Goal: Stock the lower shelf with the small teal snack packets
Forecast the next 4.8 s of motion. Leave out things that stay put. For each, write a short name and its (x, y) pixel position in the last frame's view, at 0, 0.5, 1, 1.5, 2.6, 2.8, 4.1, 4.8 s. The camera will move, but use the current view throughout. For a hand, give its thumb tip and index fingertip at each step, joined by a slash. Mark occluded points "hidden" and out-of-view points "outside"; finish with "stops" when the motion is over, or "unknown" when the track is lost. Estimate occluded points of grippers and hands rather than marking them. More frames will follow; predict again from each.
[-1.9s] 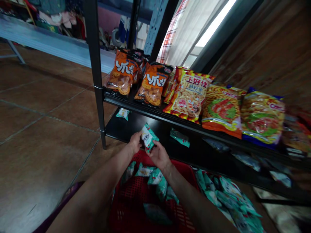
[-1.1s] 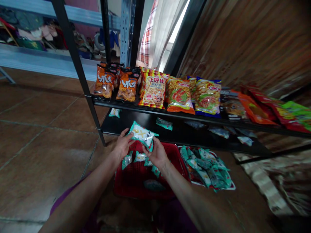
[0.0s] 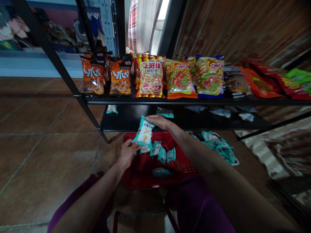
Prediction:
small teal and white snack packet: (144, 132) (145, 130) (144, 130) (140, 138) (133, 130) (136, 130) (132, 135) (132, 137)
left hand: (139, 141)/(136, 143) (142, 143)/(138, 146) (141, 141)/(140, 136) (138, 136)/(136, 133) (132, 131)/(128, 130) (131, 130)/(127, 129) (121, 126)/(119, 129) (123, 125)/(122, 126)
right hand: (146, 120)/(144, 120) (142, 117)/(143, 118) (139, 117)/(140, 118) (130, 126)/(131, 127) (142, 136)/(147, 137) (143, 137)/(148, 138) (141, 139)/(146, 140) (140, 140)/(145, 141)

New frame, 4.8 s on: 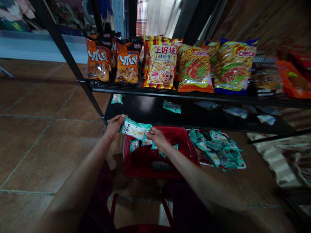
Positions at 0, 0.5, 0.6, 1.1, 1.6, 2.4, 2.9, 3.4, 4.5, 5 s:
small teal and white snack packet: (135, 129) (134, 131) (134, 131) (134, 131) (136, 132) (135, 127) (136, 127) (139, 125) (139, 124) (142, 122)
left hand: (127, 116)/(126, 117) (127, 116)/(125, 119) (127, 117)/(125, 119) (126, 116)/(123, 121) (128, 120)/(127, 122) (127, 122)/(129, 123) (129, 123)/(132, 125) (139, 132)/(138, 127) (140, 133)/(139, 127) (137, 127)/(137, 123)
right hand: (144, 133)/(148, 134) (147, 127)/(148, 128) (147, 128)/(148, 129) (147, 127)/(149, 130) (150, 127)/(152, 130) (147, 128)/(150, 132) (147, 129)/(149, 133) (148, 128)/(150, 131) (147, 129)/(150, 129) (147, 129)/(149, 126)

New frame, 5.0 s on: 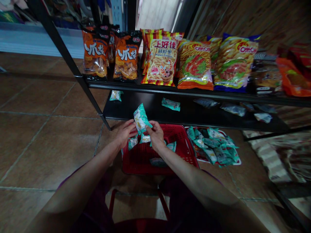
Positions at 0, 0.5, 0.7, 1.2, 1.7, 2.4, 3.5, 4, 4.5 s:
small teal and white snack packet: (141, 119) (136, 118) (135, 120) (133, 121) (130, 120) (133, 123) (133, 125) (131, 129) (131, 128)
left hand: (136, 124)/(136, 120) (130, 118)/(134, 119) (129, 116)/(132, 118) (125, 116)/(128, 118) (122, 114)/(125, 116) (124, 114)/(125, 116) (124, 116)/(122, 115) (126, 116)/(124, 119) (124, 116)/(121, 118)
right hand: (146, 126)/(148, 123) (140, 131)/(135, 129) (139, 134)/(134, 134) (137, 138)/(132, 136) unknown

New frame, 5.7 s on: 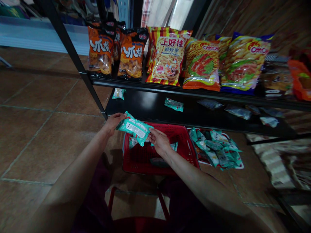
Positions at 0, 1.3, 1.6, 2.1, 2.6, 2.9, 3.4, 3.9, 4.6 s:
small teal and white snack packet: (135, 128) (138, 122) (137, 124) (135, 123) (128, 122) (122, 116) (119, 109) (119, 107) (118, 99)
left hand: (128, 115)/(126, 117) (126, 118)/(124, 117) (126, 116)/(124, 117) (125, 116)/(123, 116) (128, 121)/(124, 117) (122, 114)/(119, 111) (118, 108)/(117, 104) (117, 104)/(115, 103) (116, 98)/(115, 95)
right hand: (149, 128)/(150, 130) (148, 129)/(149, 133) (147, 131)/(149, 137) (141, 132)/(143, 134) (130, 135)/(131, 138) (133, 123)/(136, 119) (123, 111)/(127, 107) (121, 109)/(124, 105) (120, 101)/(123, 97)

